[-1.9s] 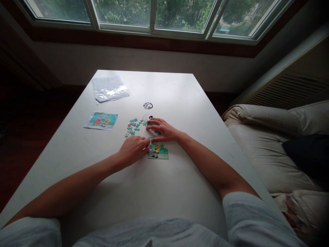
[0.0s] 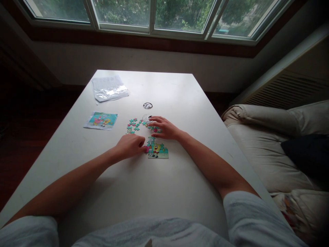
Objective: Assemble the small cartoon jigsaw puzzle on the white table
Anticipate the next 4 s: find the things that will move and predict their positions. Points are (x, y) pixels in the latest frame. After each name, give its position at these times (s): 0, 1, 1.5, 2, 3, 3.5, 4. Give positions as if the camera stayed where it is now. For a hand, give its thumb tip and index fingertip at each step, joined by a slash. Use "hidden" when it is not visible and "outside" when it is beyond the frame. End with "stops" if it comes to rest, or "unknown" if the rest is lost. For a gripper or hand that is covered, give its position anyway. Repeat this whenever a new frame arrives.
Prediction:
left hand: (145, 147)/(139, 148) (146, 142)/(146, 142) (146, 142)/(145, 142) (146, 140)/(145, 142) (147, 143)/(146, 144) (148, 144)/(147, 144) (146, 138)/(144, 140)
right hand: (152, 136)/(148, 127) (154, 132)/(154, 131) (154, 132)/(154, 131) (156, 131)/(155, 130) (159, 131)/(156, 130) (156, 131)/(155, 130) (152, 131)/(154, 129)

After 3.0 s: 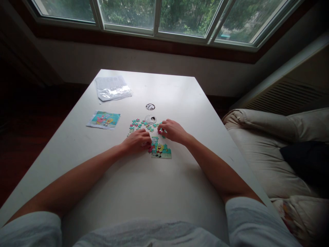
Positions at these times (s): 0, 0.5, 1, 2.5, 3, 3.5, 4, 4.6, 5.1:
partly assembled cartoon jigsaw puzzle: (161, 150) (161, 149) (159, 149) (158, 149) (158, 149) (158, 149) (156, 148) (160, 140) (158, 135)
pink jigsaw piece: (150, 150) (151, 149) (149, 147) (147, 148) (147, 148) (147, 148) hidden hidden (149, 135)
left hand: (151, 144)/(149, 146) (152, 145)/(151, 146) (150, 140)/(148, 141) (147, 132)/(147, 133) (144, 131)/(145, 132) (146, 136)/(145, 138) (150, 141)/(149, 143) (153, 145)/(154, 146) (145, 131)/(144, 132)
right hand: (162, 133)/(159, 132) (159, 132)/(158, 132) (156, 132)/(157, 130) (152, 130)/(150, 128) (161, 129)/(160, 127) (160, 130)/(158, 125) (157, 131)/(154, 122) (163, 123)/(161, 122) (156, 133)/(155, 127)

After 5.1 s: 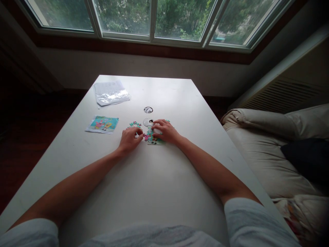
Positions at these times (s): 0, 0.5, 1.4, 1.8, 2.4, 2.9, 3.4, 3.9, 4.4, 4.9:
small colorful jigsaw piece: hidden hidden hidden hidden (136, 141) (141, 141) (140, 143) (141, 144) (141, 142) (143, 143)
left hand: (142, 134)/(142, 136) (142, 135)/(144, 134) (144, 137)/(142, 138) (142, 137)/(143, 139) (135, 139)/(137, 137) (139, 143)/(141, 146) (138, 145)/(138, 146) (138, 146)/(139, 145) (139, 143)/(138, 144) (140, 149)/(142, 147)

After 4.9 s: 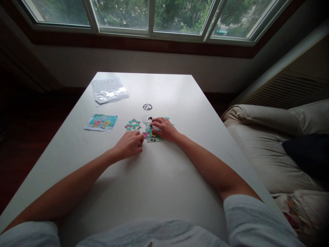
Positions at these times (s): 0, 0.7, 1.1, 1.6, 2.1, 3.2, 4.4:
left hand: (139, 147)/(141, 144) (145, 140)/(148, 137) (144, 141)/(145, 139) (145, 139)/(146, 141) (148, 145)/(146, 146) (136, 130)/(139, 130) (137, 135)/(138, 132)

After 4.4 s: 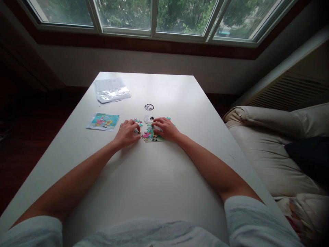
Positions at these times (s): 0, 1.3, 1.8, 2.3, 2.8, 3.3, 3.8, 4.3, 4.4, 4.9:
small colorful jigsaw piece: (147, 140) (147, 140) (147, 140) (147, 140) (147, 143) (146, 147) stops
left hand: (139, 135)/(140, 132) (144, 140)/(144, 138) (144, 140)/(144, 142) (145, 157)/(146, 149) (144, 155)/(144, 149) (139, 141)/(142, 128) (141, 135)/(143, 123) (139, 123)/(142, 116) (138, 121)/(141, 118) (141, 121)/(141, 120)
right hand: (154, 131)/(151, 126) (154, 131)/(151, 126) (154, 131)/(151, 126) (154, 131)/(151, 126) (166, 119)/(164, 117) (161, 129)/(161, 117) (157, 127)/(157, 116) (158, 122)/(157, 115) stops

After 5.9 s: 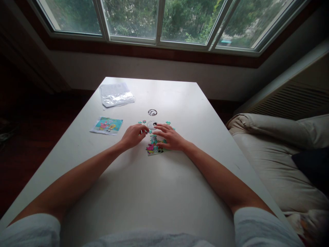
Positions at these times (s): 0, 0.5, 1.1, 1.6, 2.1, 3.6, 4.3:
small teal jigsaw piece: (147, 131) (146, 138) (148, 142) (148, 143) (148, 143) hidden hidden
left hand: (145, 133)/(149, 133) (147, 141)/(149, 138) (147, 143)/(150, 142) (147, 143)/(149, 143) (147, 144)/(149, 144) (144, 138)/(147, 137) (144, 138)/(148, 139)

